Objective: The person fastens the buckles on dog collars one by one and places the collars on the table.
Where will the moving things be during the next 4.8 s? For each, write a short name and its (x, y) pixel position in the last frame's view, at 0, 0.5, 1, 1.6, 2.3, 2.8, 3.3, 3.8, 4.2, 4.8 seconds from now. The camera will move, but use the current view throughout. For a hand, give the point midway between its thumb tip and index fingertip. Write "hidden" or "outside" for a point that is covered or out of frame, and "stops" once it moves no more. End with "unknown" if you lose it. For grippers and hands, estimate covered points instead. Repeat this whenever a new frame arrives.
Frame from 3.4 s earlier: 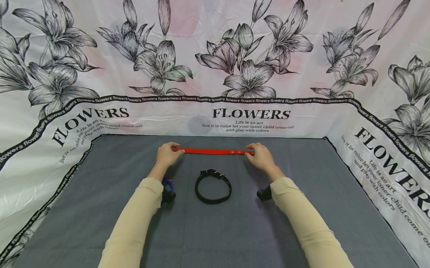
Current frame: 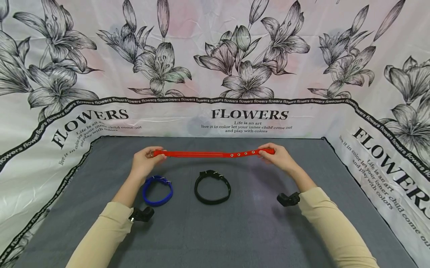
red dog collar: (212, 155) (211, 160) (212, 166) (216, 169) (220, 172) (219, 172) stops
left hand: (169, 151) (172, 143) (185, 139) (198, 143) (210, 149) (213, 152) (214, 153) stops
right hand: (260, 151) (255, 143) (243, 143) (232, 147) (223, 158) stops

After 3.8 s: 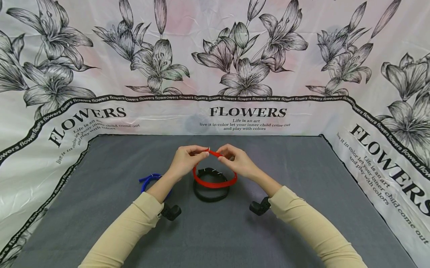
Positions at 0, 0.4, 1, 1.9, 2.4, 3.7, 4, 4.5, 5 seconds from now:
right hand: (221, 157) (220, 157) (219, 156) (217, 153) (217, 150) (220, 149) (219, 148) (219, 150) (220, 156)

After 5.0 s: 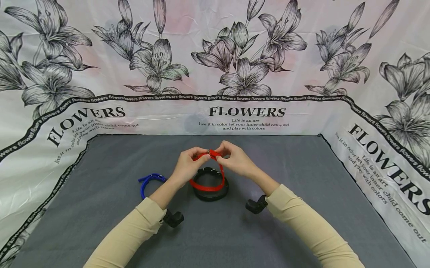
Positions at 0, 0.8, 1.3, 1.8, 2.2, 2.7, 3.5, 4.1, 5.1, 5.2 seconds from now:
left hand: (214, 154) (213, 154) (211, 151) (202, 144) (201, 145) (206, 148) (204, 147) (214, 159) stops

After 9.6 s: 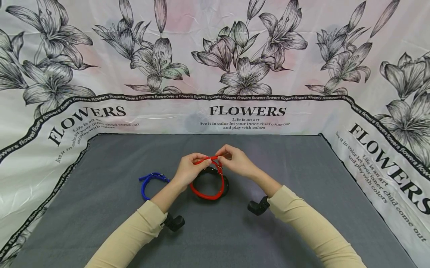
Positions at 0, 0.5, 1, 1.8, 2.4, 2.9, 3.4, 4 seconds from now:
red dog collar: (208, 178) (209, 178) (209, 179) (206, 166) (209, 165) (216, 166) (226, 168) (242, 173)
left hand: (214, 159) (215, 159) (215, 159) (205, 147) (205, 149) (209, 155) (216, 158) (231, 164)
right hand: (221, 157) (220, 160) (218, 161) (219, 165) (223, 160) (229, 158) (237, 159) (253, 162)

